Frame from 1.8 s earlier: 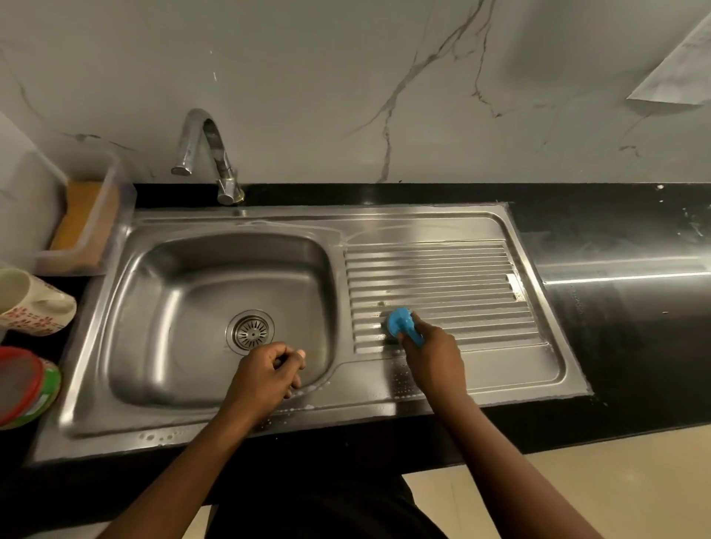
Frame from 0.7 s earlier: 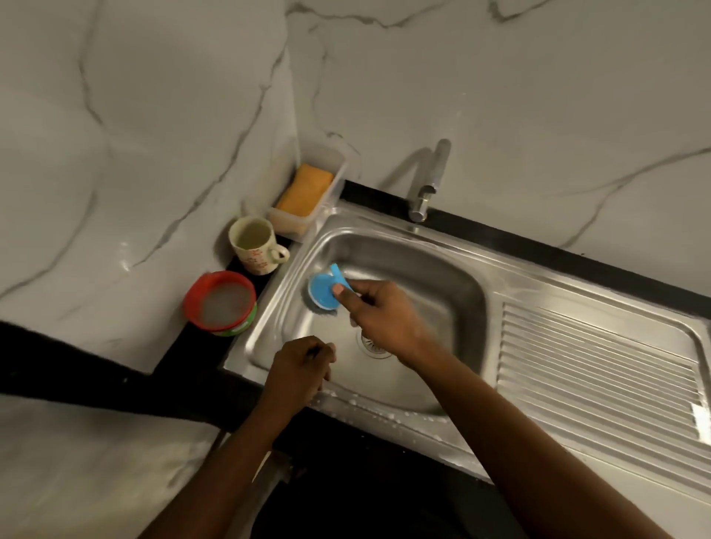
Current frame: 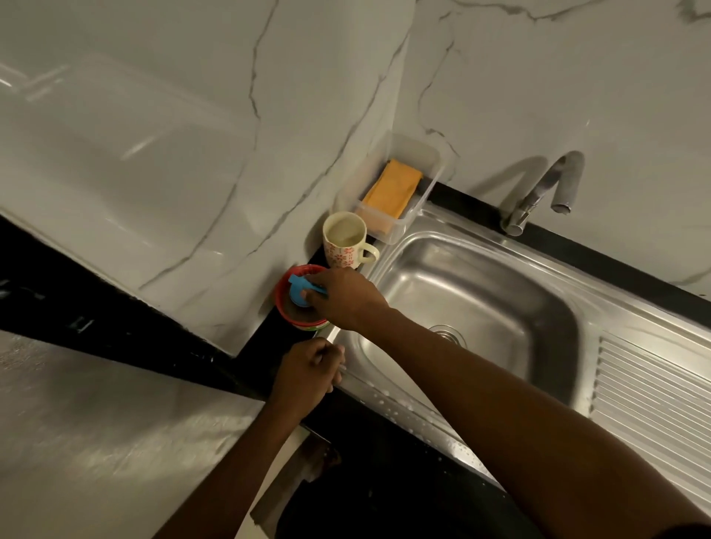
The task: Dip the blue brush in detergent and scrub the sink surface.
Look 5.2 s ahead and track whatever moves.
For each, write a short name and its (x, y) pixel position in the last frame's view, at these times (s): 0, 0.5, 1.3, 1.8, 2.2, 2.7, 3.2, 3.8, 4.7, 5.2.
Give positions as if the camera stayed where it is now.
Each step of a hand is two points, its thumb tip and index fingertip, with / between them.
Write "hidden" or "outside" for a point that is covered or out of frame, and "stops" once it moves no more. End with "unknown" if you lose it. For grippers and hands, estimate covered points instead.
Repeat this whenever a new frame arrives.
blue scrub brush: (302, 290) (363, 286) (672, 392) outside (626, 377) (700, 422) outside (688, 430) outside outside
left hand: (340, 346)/(341, 365) (371, 345)/(367, 366) (536, 389)/(531, 406) (534, 390)/(529, 409) (559, 394)/(550, 411) (565, 397)/(556, 414) (585, 415)/(575, 432) (626, 430)/(617, 446) (661, 446)/(653, 464) (660, 441)/(657, 459)
right hand: (307, 287)/(309, 277) (372, 280)/(365, 278) (670, 394)/(679, 385) outside (621, 381)/(628, 373) (695, 428)/(697, 426) outside (694, 440)/(703, 424) outside outside

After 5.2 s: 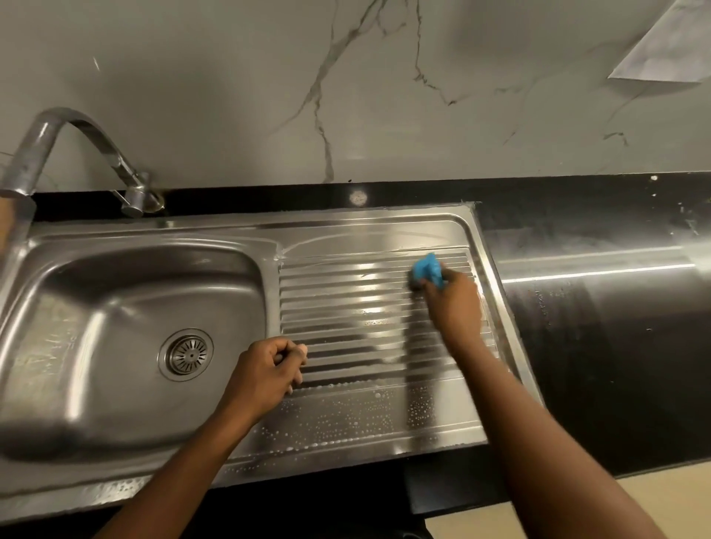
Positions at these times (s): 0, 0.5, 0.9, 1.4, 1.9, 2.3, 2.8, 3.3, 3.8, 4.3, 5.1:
blue scrub brush: (428, 271) (449, 273) (478, 276) (451, 234) (424, 226) (457, 222) (447, 230) (297, 241) (393, 221) (317, 233) (331, 222)
left hand: (303, 346)/(306, 364) (312, 341)/(314, 360) (326, 339)/(328, 359) (322, 332)/(325, 350) (322, 328)/(324, 345) (315, 330)/(318, 349) (298, 331)/(301, 351) (295, 331)/(297, 350) (280, 336)/(283, 356) (273, 335)/(276, 355) (273, 323)/(275, 343)
right hand: (424, 278)/(428, 277) (449, 279)/(456, 275) (474, 284)/(487, 280) (448, 242)/(461, 237) (422, 233)/(429, 227) (452, 228)/(465, 226) (446, 237)/(456, 233) (299, 250)/(310, 232) (392, 229)/(402, 227) (311, 242)/(322, 234) (328, 233)/(339, 230)

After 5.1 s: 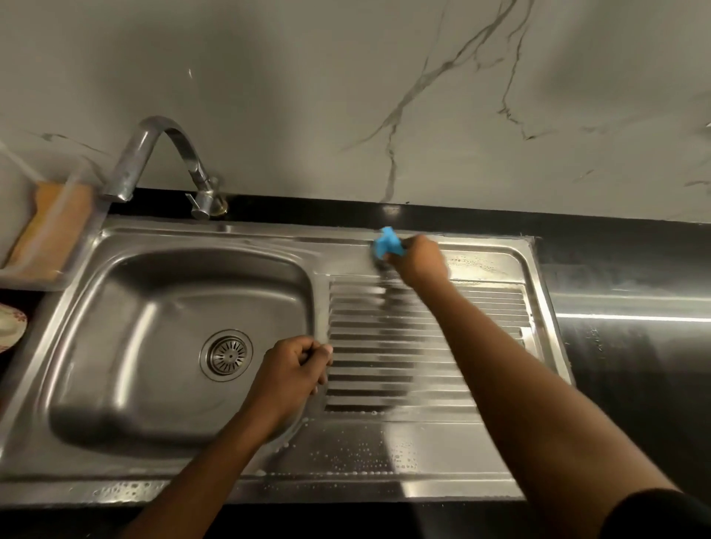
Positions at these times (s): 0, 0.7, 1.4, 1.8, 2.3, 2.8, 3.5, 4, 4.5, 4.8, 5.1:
blue scrub brush: (388, 244) (333, 261) (380, 260) (326, 273) (499, 281) (347, 286) (342, 291) (491, 298) (362, 305) (345, 326) (170, 343)
left hand: (328, 345)/(329, 366) (317, 344)/(318, 364) (313, 353)/(313, 373) (321, 350)/(321, 371) (340, 351)/(342, 371) (329, 352)/(331, 373) (340, 363)/(341, 382) (351, 361)/(352, 382) (322, 366)/(322, 387) (263, 380)/(263, 402) (157, 403)/(160, 423)
right hand: (385, 255)/(394, 253) (332, 273)/(344, 262) (379, 272)/(389, 264) (330, 281)/(340, 261) (494, 290)/(505, 291) (348, 296)/(360, 277) (342, 299)/(354, 280) (487, 308)/(495, 307) (362, 314)/(376, 290) (342, 335)/(351, 324) (170, 338)/(188, 362)

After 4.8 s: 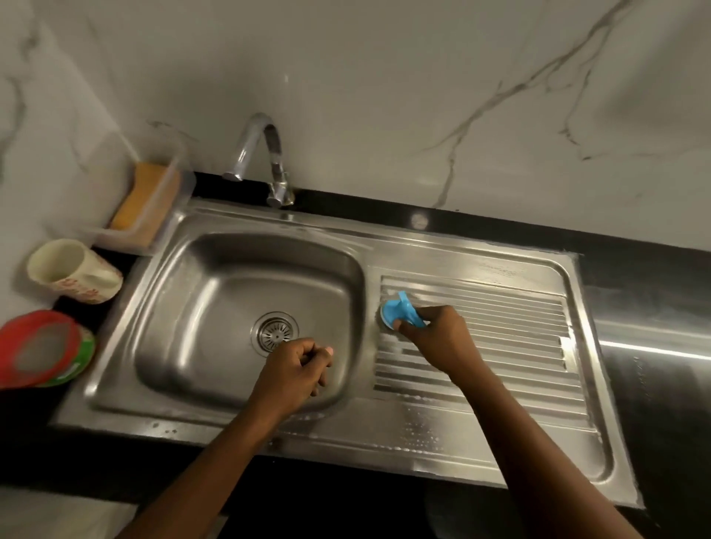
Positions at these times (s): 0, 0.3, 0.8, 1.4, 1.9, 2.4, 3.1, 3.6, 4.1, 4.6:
blue scrub brush: (400, 312) (261, 304) (41, 327) (12, 349) (133, 282) (434, 290) (436, 299) (397, 291) (513, 299) (528, 311)
left hand: (328, 350)/(327, 369) (240, 357)/(241, 374) (86, 383)/(92, 406) (37, 390)/(42, 407) (151, 349)/(149, 371) (307, 335)/(303, 356) (332, 338)/(328, 357) (355, 344)/(349, 363) (358, 347)/(355, 368) (383, 348)/(381, 366)
right hand: (399, 319)/(405, 312) (263, 299)/(272, 323) (36, 322)/(52, 312) (8, 351)/(23, 329) (134, 278)/(142, 272) (429, 292)/(440, 285) (435, 309)/(446, 295) (394, 298)/(407, 283) (505, 305)/(514, 307) (523, 318)/(531, 319)

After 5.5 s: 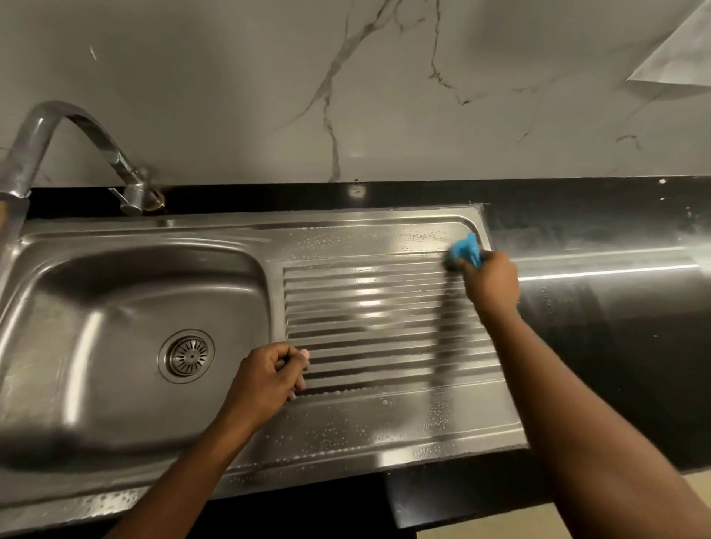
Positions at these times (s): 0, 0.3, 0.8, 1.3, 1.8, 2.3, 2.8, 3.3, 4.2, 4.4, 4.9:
blue scrub brush: (464, 252) (326, 248) (467, 245) (338, 317) (267, 307) (388, 271) (468, 270) (478, 285) (417, 311) (311, 371) (356, 390)
left hand: (305, 350)/(307, 371) (301, 349)/(304, 369) (286, 344)/(288, 365) (290, 338)/(294, 357) (268, 361)/(274, 373) (301, 354)/(304, 367) (321, 352)/(324, 366) (340, 340)/(340, 357) (308, 361)/(306, 381) (275, 373)/(274, 392) (193, 419)/(190, 439)
right hand: (459, 261)/(467, 262) (327, 258)/(332, 257) (463, 258)/(471, 260) (342, 329)/(349, 296) (274, 315)/(279, 290) (386, 278)/(402, 260) (466, 279)/(475, 271) (478, 295)/(489, 287) (410, 321)/(421, 316) (309, 383)/(326, 349) (346, 409)/(369, 382)

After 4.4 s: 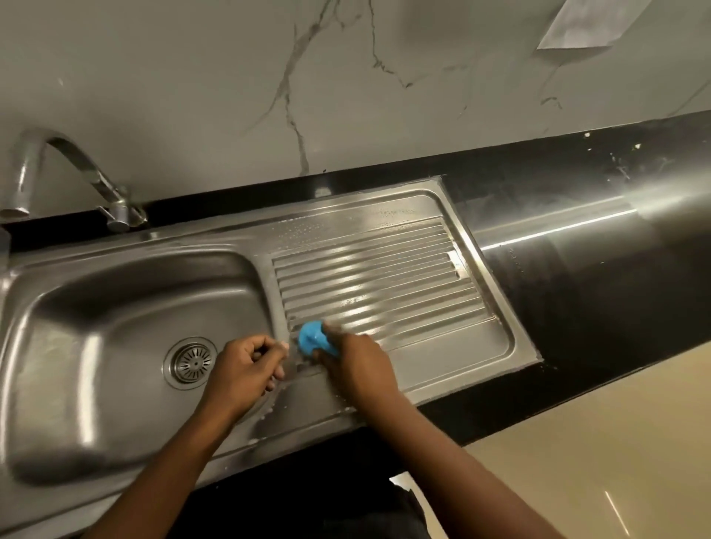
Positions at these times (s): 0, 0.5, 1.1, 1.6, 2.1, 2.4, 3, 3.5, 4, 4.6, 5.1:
blue scrub brush: (315, 339) (359, 349) (291, 396) (259, 273) (181, 240) (80, 262) (136, 246) (227, 230) (94, 257) (138, 249) (217, 239)
left hand: (285, 343)/(287, 360) (218, 393)/(218, 412) (122, 449)/(120, 475) (143, 399)/(144, 421) (123, 395)/(123, 415) (80, 381)/(83, 403) (77, 385)/(77, 407) (76, 382)/(72, 403) (65, 381)/(65, 400) (58, 386)/(59, 403) (64, 383)/(63, 402)
right hand: (316, 348)/(325, 319) (354, 365)/(369, 341) (290, 409)/(297, 369) (259, 282)/(263, 259) (182, 249)/(195, 238) (85, 270)/(96, 246) (134, 263)/(159, 235) (223, 241)/(249, 219) (97, 273)/(113, 259) (135, 264)/(152, 256) (212, 251)/(229, 247)

